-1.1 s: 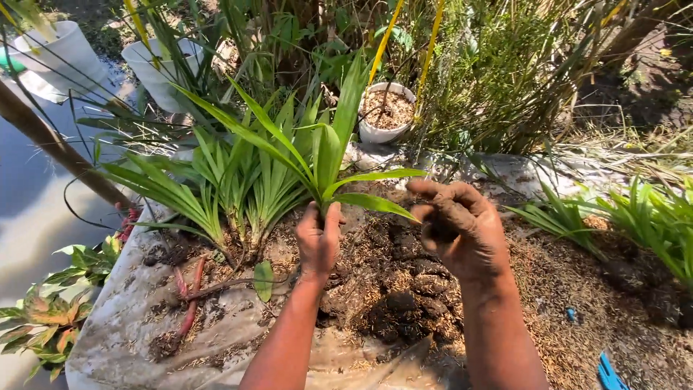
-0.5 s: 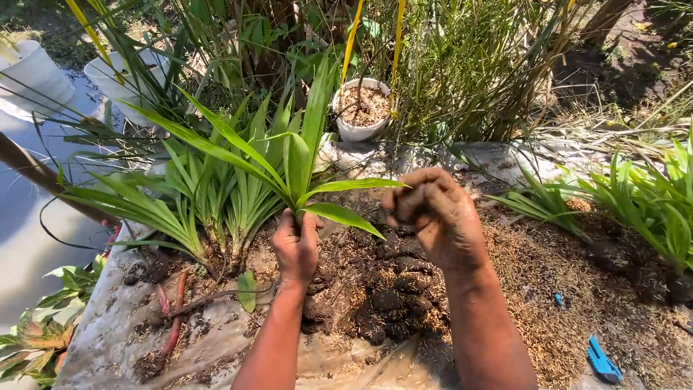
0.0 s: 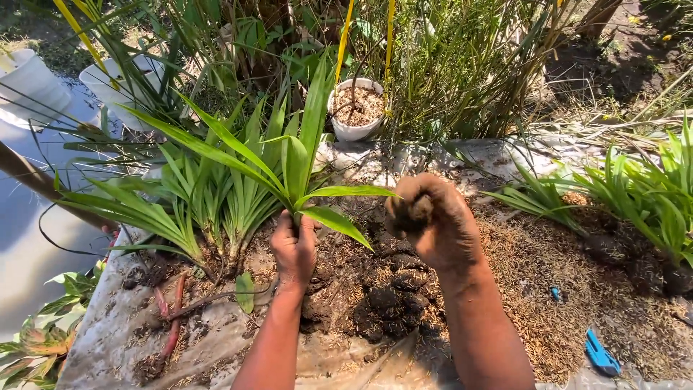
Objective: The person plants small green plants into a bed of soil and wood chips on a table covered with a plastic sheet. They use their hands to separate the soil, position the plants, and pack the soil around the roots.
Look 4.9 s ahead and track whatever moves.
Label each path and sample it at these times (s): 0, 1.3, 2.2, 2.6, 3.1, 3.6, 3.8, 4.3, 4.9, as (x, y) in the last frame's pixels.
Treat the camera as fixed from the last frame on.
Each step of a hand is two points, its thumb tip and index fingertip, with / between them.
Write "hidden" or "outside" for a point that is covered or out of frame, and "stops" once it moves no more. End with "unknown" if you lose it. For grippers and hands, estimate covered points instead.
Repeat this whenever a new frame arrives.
green long-leaved seedling: (292, 184) (294, 184) (294, 185) (294, 185) (294, 186) (294, 186) (294, 186) (271, 190) (292, 200)
dark lump of wet soil: (412, 211) (422, 216) (421, 217) (397, 214) (422, 218) (418, 219) (395, 210) (373, 213) (342, 239)
left hand: (311, 211)/(315, 225) (309, 214)/(314, 227) (307, 215)/(311, 228) (309, 213)/(314, 228) (307, 216)/(311, 229) (308, 215)/(313, 230) (308, 215)/(313, 230) (298, 210)/(308, 207) (319, 217)/(333, 227)
right hand: (439, 181)/(416, 207) (434, 186)/(404, 192) (424, 184)/(416, 222) (406, 193)/(390, 180) (436, 175)/(422, 223) (416, 189)/(402, 168) (398, 191)/(390, 172) (360, 217)/(363, 178) (350, 251)/(350, 223)

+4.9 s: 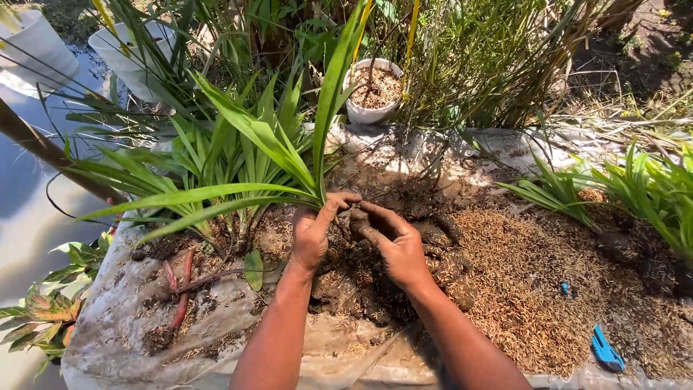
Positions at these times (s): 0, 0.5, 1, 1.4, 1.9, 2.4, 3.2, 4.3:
green long-leaved seedling: (307, 179) (328, 180) (327, 179) (328, 177) (372, 159) (361, 160) (354, 161) (365, 162)
dark lump of wet soil: (355, 221) (357, 223) (356, 231) (355, 231) (369, 228) (365, 227) (362, 225) (371, 231)
left hand: (334, 197)/(347, 209) (351, 200)/(362, 211) (345, 200)/(356, 212) (345, 203)/(356, 214) (378, 222)/(364, 195) (370, 223)/(361, 199) (365, 212)/(360, 194) (368, 220)/(361, 196)
right hand: (362, 234)/(364, 206) (362, 233)/(364, 207) (352, 253)/(360, 206) (347, 250)/(357, 205) (361, 236)/(379, 198) (362, 236)/(375, 198) (358, 241)/(369, 202) (367, 230)/(374, 202)

